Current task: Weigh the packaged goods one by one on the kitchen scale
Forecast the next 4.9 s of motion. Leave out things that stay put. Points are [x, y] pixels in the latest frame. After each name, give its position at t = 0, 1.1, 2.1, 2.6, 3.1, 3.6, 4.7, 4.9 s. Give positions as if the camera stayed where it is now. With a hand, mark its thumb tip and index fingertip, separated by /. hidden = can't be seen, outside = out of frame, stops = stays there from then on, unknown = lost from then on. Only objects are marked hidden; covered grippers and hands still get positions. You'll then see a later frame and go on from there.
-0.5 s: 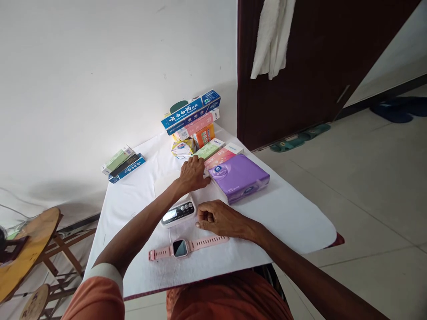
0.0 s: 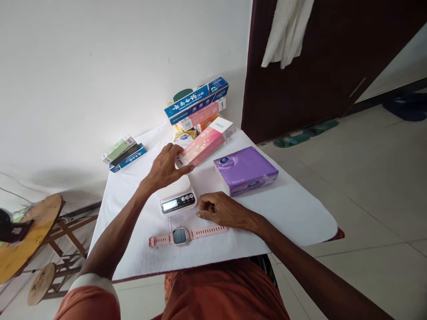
pink toothpaste box: [205, 143] [150, 170] [129, 168] stops
light green toothpaste box: [210, 145] [210, 145] [210, 145] [214, 143] [188, 153] [171, 182] [131, 164] [130, 161]
left hand: [191, 168]/[184, 158] [145, 182]/[142, 173] [176, 157]/[172, 150] [210, 156]/[201, 146] [181, 169]/[175, 156] [161, 187]/[156, 170] [127, 171]/[125, 163] [126, 169]/[126, 164]

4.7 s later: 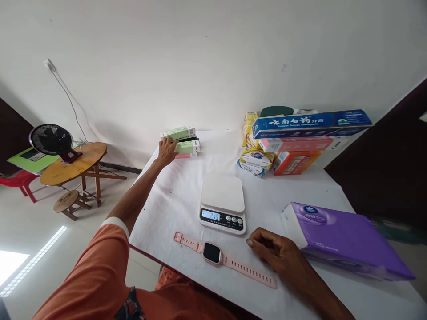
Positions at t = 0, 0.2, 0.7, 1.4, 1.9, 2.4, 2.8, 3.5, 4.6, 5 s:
light green toothpaste box: [183, 148] [183, 145] [201, 141] [188, 144] stops
purple tissue pack: [346, 238] [346, 238] [346, 238] [349, 219] [220, 183] [222, 185] [219, 183] [172, 158] stops
blue toothpaste box: [310, 124] [310, 124] [310, 124] [310, 124] [310, 124] [310, 124] [310, 124] [310, 124] [317, 117] [278, 142]
left hand: [177, 153]/[179, 144] [177, 150]/[179, 146] [204, 148]/[203, 138] [341, 246]/[348, 192] [225, 199]/[227, 167] [220, 184]/[215, 154] [219, 200]/[216, 167] [173, 165]/[171, 150] [298, 130]/[300, 115] [254, 154]/[252, 136]
right hand: [246, 237]/[254, 251] [246, 238]/[253, 249] [251, 241]/[253, 244] [251, 243]/[258, 249] [257, 242]/[263, 251] [265, 191]/[269, 201] [263, 194]/[268, 204] [264, 192]/[268, 202] [269, 192]/[270, 202] [276, 188]/[274, 198]

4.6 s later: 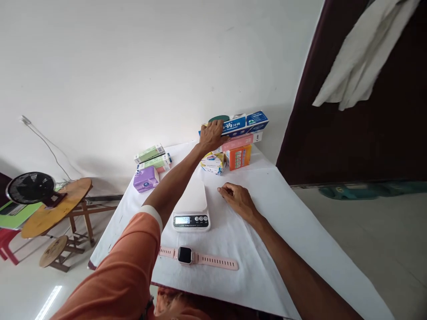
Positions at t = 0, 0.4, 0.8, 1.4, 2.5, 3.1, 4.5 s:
blue toothpaste box: [234, 126] [209, 150] [185, 190] [186, 194] [150, 156] stops
pink toothpaste box: [238, 141] [238, 141] [238, 141] [238, 141] [238, 141] [238, 141] [216, 159]
left hand: [227, 137]/[225, 126] [197, 162]/[194, 148] [176, 198]/[176, 186] [175, 197]/[172, 178] [152, 161]/[150, 154] [205, 159]/[198, 144] [220, 168]/[212, 157]
right hand: [219, 189]/[224, 197] [223, 184]/[226, 193] [223, 182]/[227, 189] [218, 190]/[223, 197] [218, 189]/[224, 198] [221, 189]/[225, 195] [222, 188]/[225, 194]

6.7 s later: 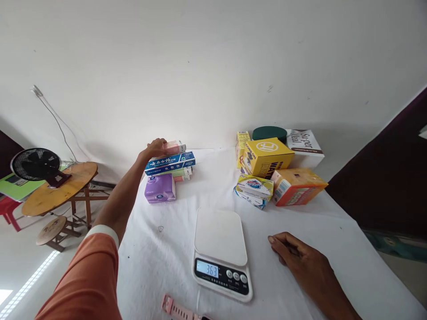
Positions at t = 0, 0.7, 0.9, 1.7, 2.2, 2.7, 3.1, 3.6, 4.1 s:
orange soap pack: [298, 187] [298, 187] [298, 187] [296, 186] [341, 195] [220, 225] [224, 233] [224, 240] [222, 232]
left hand: [169, 154]/[167, 147] [171, 154]/[168, 143] [182, 146]/[178, 132] [307, 195]/[294, 173] [349, 210]/[331, 175] [225, 236]/[218, 208] [223, 248]/[223, 207] [200, 230]/[194, 207] [228, 243]/[225, 203]

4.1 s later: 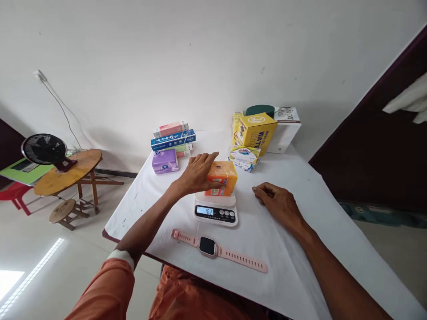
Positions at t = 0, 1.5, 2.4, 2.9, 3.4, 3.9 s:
orange soap pack: [220, 179] [187, 153] stops
yellow and white soap box: [244, 155] [253, 151] [219, 187] [215, 186] [218, 190] [184, 171]
left hand: [224, 186]/[222, 158] [265, 158]/[245, 143] [229, 202]/[218, 175] [195, 187]/[192, 177] [220, 206]/[223, 177] [186, 181]/[187, 167]

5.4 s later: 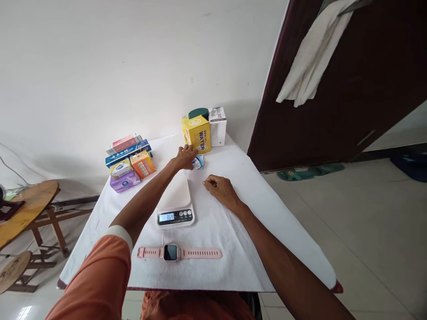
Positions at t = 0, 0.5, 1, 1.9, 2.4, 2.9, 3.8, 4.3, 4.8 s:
blue and white soap box: [195, 162] [171, 191] [167, 195] [140, 153] [138, 153] stops
yellow WATER box: [197, 133] [197, 133] [197, 133] [197, 133] [197, 133] [199, 135] [163, 171] [160, 177] [155, 180]
left hand: [191, 167]/[198, 156] [167, 199]/[174, 183] [150, 177]/[149, 164] [143, 161]/[143, 150] [160, 151]/[154, 135] [207, 135]/[195, 120] [164, 175]/[159, 150] [161, 186]/[160, 155] [132, 170]/[121, 140]

